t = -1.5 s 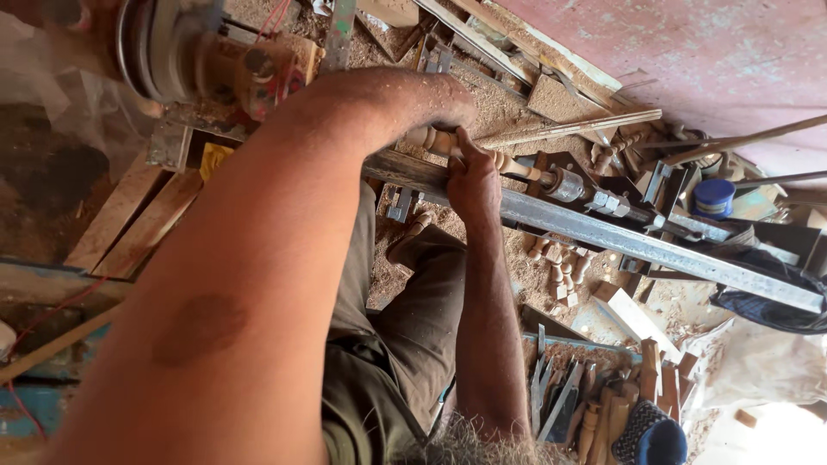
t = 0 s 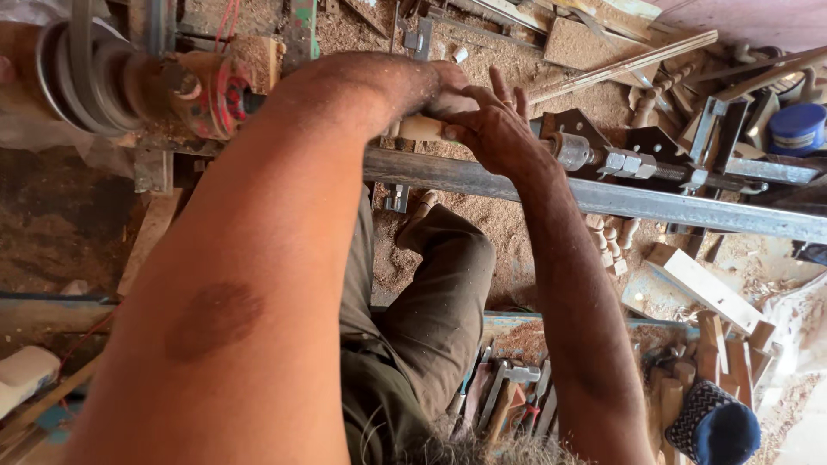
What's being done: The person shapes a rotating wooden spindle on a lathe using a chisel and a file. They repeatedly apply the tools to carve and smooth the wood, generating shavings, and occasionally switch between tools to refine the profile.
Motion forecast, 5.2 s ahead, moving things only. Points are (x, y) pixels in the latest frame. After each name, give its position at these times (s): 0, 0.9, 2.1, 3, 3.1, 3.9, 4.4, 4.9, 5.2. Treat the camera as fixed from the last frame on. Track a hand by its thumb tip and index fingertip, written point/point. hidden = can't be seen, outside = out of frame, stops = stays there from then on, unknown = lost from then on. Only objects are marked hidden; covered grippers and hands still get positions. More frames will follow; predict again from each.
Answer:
brown sandpaper strip: hidden hidden (479, 106) (572, 96) (630, 205) (539, 391) (542, 379) stops
flat dark steel chisel: hidden hidden hidden hidden hidden (503, 415) (503, 415) (487, 374) (485, 344)
left hand: (463, 107)/(451, 105) (446, 102)/(436, 95) (489, 78)/(478, 91) (531, 57)/(553, 53) (484, 98)/(491, 93) (393, 285)/(395, 282) (390, 286)/(392, 282) (396, 276)/(398, 274) (442, 314)/(466, 303)
right hand: (445, 140)/(439, 130) (420, 136)/(416, 126) (485, 158)/(481, 129) (552, 185)/(537, 186) (587, 272)/(586, 271) (498, 428)/(493, 439) (481, 444)/(485, 459) (479, 391)/(485, 390) (479, 350)/(487, 330)

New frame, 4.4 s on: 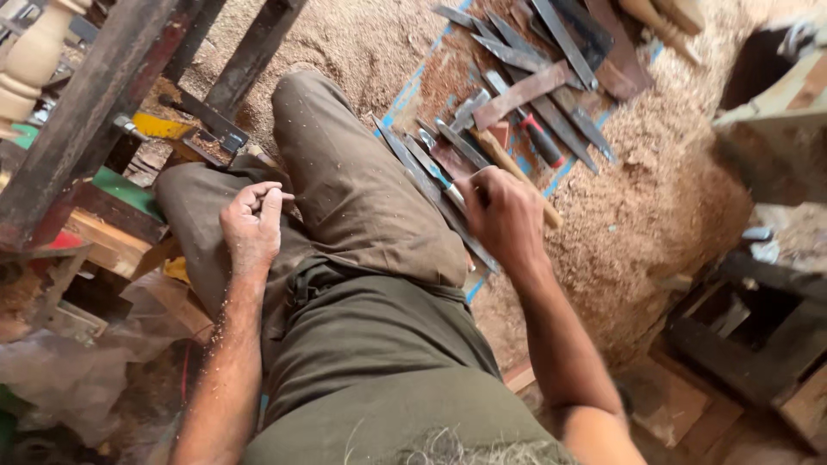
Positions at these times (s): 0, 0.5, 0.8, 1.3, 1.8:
flat dark steel chisel: (465, 147) (454, 145) (388, 126) (243, 49) (229, 5)
left hand: (274, 189)/(278, 185) (261, 177)/(265, 174) (301, 151)/(289, 117) (214, 28)/outside outside
right hand: (462, 191)/(481, 196) (475, 165)/(478, 157) (398, 137)/(388, 116) (264, 70)/(236, 25) (258, 33)/outside

